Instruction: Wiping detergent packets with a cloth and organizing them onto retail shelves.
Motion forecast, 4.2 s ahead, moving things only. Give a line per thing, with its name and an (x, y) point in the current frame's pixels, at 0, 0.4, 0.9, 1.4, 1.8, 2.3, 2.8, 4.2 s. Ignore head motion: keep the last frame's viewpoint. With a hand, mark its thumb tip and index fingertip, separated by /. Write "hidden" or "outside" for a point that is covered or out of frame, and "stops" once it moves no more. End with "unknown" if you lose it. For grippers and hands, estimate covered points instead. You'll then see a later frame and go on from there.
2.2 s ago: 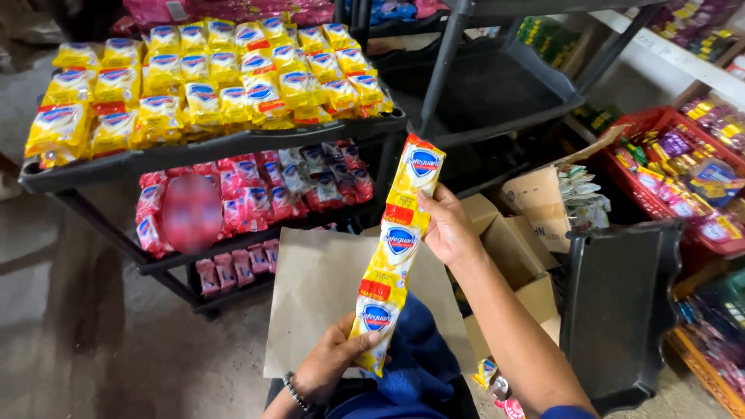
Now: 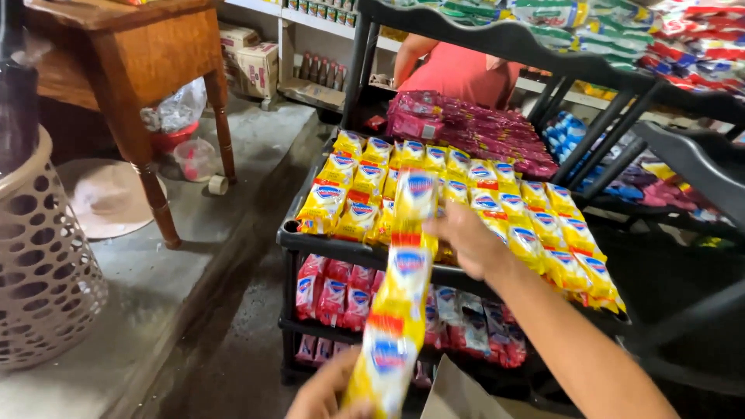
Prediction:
strip of three yellow soap packets: (403, 285) (392, 177) (382, 177) (381, 180) (386, 182) (384, 181) (384, 179) hidden
sheet of brown paper: (477, 398) (477, 398) (477, 398) (477, 398) (477, 398) (477, 398) (477, 398) outside
left hand: (375, 389)/(360, 317) (371, 225)/(364, 198) (373, 205)/(366, 192) (372, 210)/(367, 199) (377, 212)/(372, 202) (412, 224)/(388, 202) (409, 235)/(392, 213) outside
right hand: (414, 223)/(414, 201) (408, 137)/(421, 122) (408, 155)/(396, 153) (368, 146)/(369, 139) (376, 154)/(380, 149) (373, 151)/(379, 146) (389, 144)/(397, 134) outside

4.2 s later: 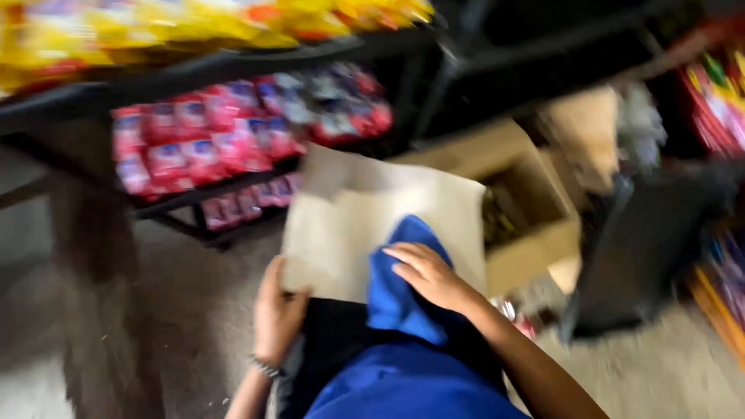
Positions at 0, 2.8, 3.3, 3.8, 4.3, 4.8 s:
blue cloth: (405, 279) hidden (389, 273) (389, 273) (405, 284) (388, 276)
yellow soap packet: hidden hidden (501, 179) (523, 130) (370, 241) (346, 227)
right hand: (397, 270)/(387, 252) (472, 210)/(472, 207) (488, 191)/(485, 187) (506, 168)/(504, 133) (403, 227)/(404, 201) (402, 282)/(394, 269)

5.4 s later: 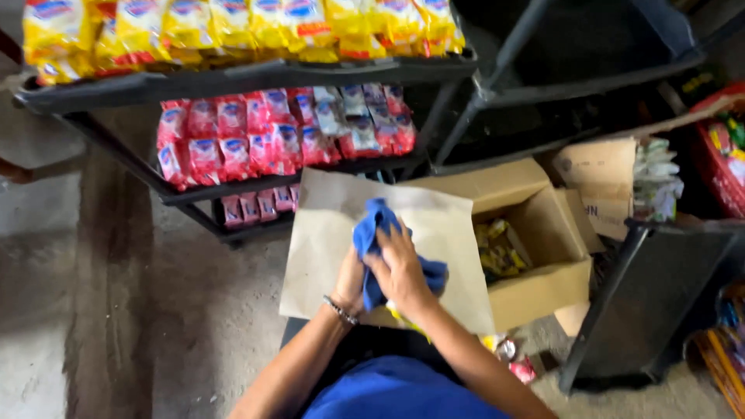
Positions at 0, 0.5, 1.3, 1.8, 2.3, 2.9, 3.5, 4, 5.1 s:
blue cloth: (387, 250) (405, 192) (463, 230) (428, 201) (406, 204) (439, 212) (400, 221) (419, 186) (426, 223)
yellow soap packet: (382, 214) (401, 191) (412, 264) (387, 302) stops
yellow soap packet: (402, 317) (402, 317) (402, 317) (443, 310) (452, 331) (429, 293) (380, 207) (391, 243) (395, 232)
left hand: (361, 209)/(387, 210) (395, 191)/(402, 179) (400, 261)/(404, 230) (400, 332)/(442, 286) (423, 335)/(444, 305) (417, 288)/(437, 268) (362, 206)/(392, 210) (400, 244)/(396, 223) (402, 242)/(397, 226)
right hand: (360, 253)/(369, 227) (402, 187)/(406, 168) (471, 223)/(474, 207) (425, 183)/(423, 173) (392, 191)/(403, 192) (435, 188)/(439, 180) (368, 252)/(373, 234) (413, 169)/(414, 164) (431, 191)/(430, 203)

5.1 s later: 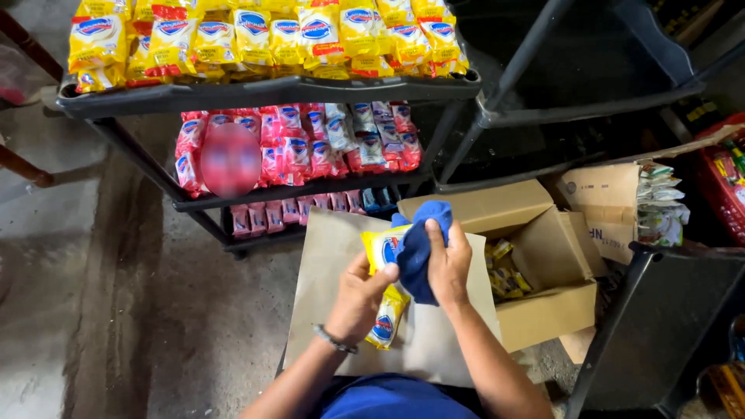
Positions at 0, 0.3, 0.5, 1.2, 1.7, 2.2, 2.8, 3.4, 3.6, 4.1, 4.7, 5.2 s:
blue cloth: (421, 250) (410, 267) (409, 285) (421, 248) (442, 250) (383, 309) stops
yellow soap packet: (388, 251) (373, 249) (371, 243) (393, 286) (379, 288) (357, 246) (262, 217) (29, 66) (45, 23) (140, 42) (135, 42) (125, 43)
left hand: (396, 266)/(393, 251) (381, 241)/(392, 241) (363, 236)/(384, 234) (404, 305)/(407, 284) (387, 286)/(392, 275) (362, 269)/(370, 238) (273, 243)/(282, 217) (99, 99)/(61, 68) (96, 48)/(71, 20) (169, 52)/(155, 43) (155, 44)/(161, 44) (136, 61)/(127, 43)
right hand: (425, 219)/(425, 231) (410, 234)/(413, 250) (406, 253)/(410, 269) (431, 259)/(426, 256) (439, 231)/(449, 230) (412, 304)/(406, 285) (288, 208)/(286, 202) (166, 90)/(158, 69) (179, 85)/(167, 63) (202, 74)/(181, 53) (196, 72)/(181, 52) (188, 78)/(173, 60)

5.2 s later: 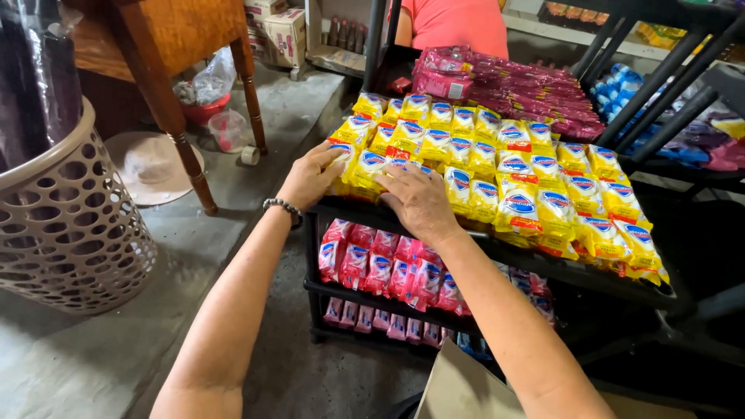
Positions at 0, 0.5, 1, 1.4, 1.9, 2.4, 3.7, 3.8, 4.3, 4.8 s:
sheet of brown paper: (468, 390) (468, 390) (468, 390) (468, 390) (478, 411) outside outside stops
left hand: (343, 166)/(342, 150) (338, 168)/(338, 149) (311, 145)/(317, 138) (281, 161)/(300, 164) (363, 145)/(345, 136) (358, 174)/(350, 155) outside outside outside outside
right hand: (380, 196)/(375, 178) (359, 186)/(359, 170) (387, 197)/(386, 171) (485, 352)/(480, 330) outside/(529, 417) outside outside outside outside outside

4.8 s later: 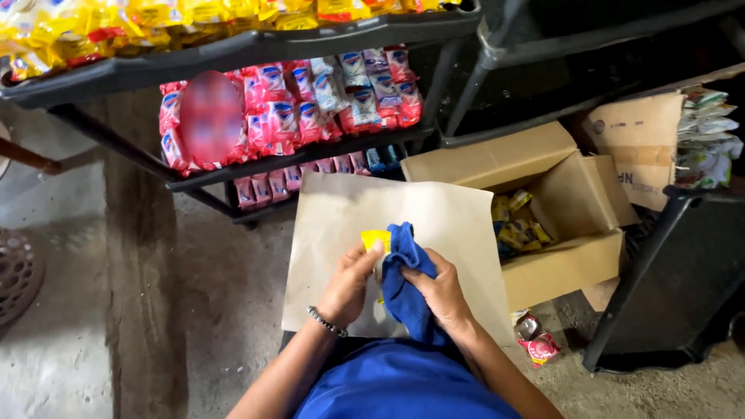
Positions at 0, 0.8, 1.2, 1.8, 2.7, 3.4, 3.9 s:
blue cloth: (407, 282) (470, 240) (407, 266) (420, 249) (384, 305) stops
yellow soap packet: (377, 250) (409, 272) (405, 277) (399, 286) (359, 222) (407, 233) (410, 216)
left hand: (379, 242)/(387, 242) (417, 297)/(423, 270) (407, 301)/(412, 289) (405, 289)/(415, 275) (361, 257)/(369, 225) (372, 217)/(385, 215) (376, 182)/(377, 197)
right hand: (395, 274)/(400, 263) (474, 245)/(469, 238) (403, 275)/(400, 250) (423, 241)/(427, 219) (409, 301)/(398, 266) (418, 254)/(417, 213) (418, 239)/(421, 199)

